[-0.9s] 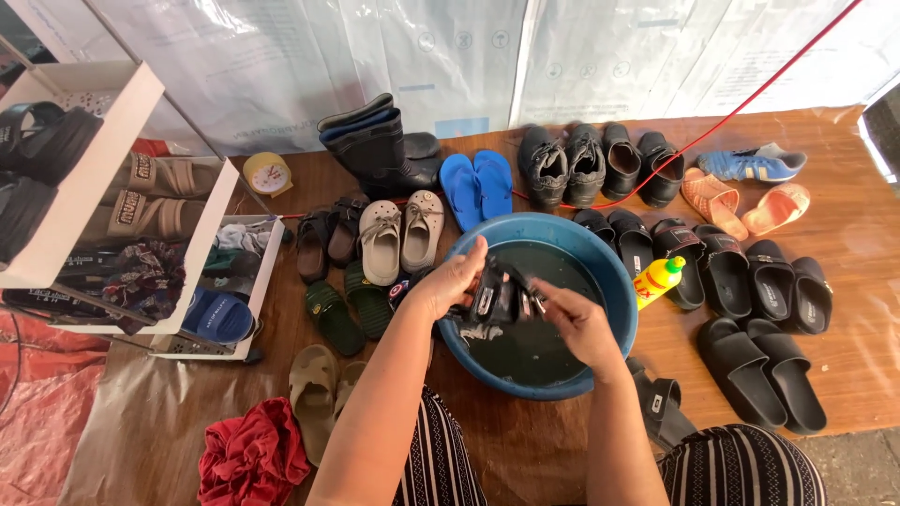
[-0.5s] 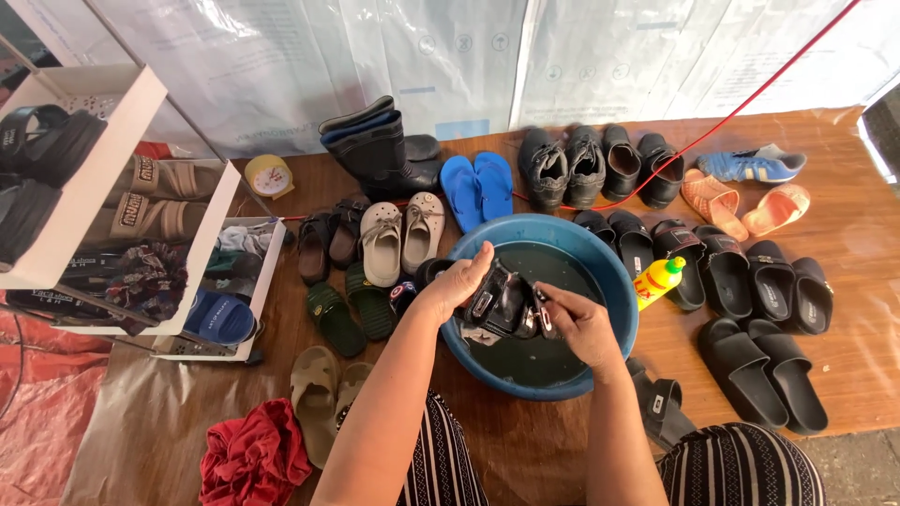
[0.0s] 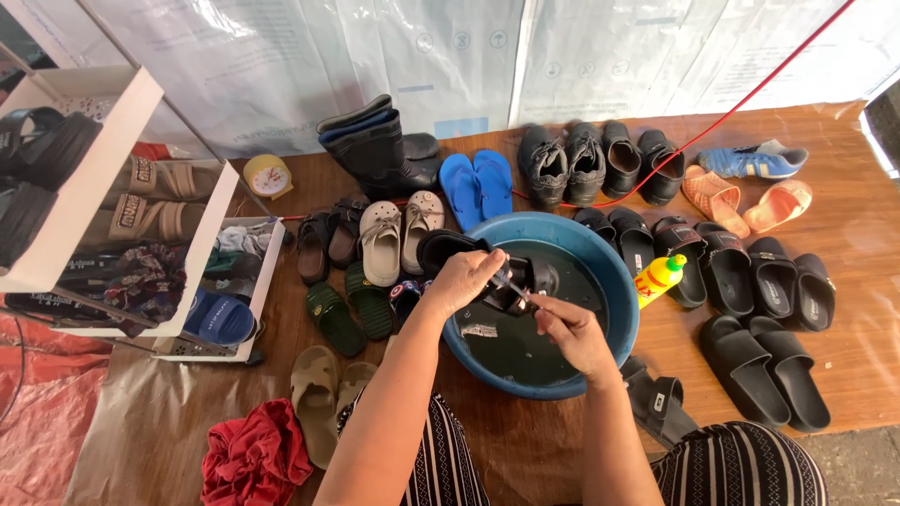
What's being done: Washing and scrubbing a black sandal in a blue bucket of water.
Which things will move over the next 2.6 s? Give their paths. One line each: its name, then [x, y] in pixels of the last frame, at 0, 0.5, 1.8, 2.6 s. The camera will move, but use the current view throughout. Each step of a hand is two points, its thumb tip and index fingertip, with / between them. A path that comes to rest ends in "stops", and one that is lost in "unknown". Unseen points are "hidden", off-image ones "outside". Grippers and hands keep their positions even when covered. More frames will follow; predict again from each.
small scrubbing toothbrush: [517, 291] [540, 292] [512, 302] [506, 297]
left hand: [503, 250]/[499, 266] [528, 295]/[474, 289] [482, 275]/[481, 279] [486, 283]/[490, 278]
right hand: [537, 313]/[529, 296] [552, 305]/[543, 292] [520, 322]/[512, 290] [516, 323]/[509, 288]

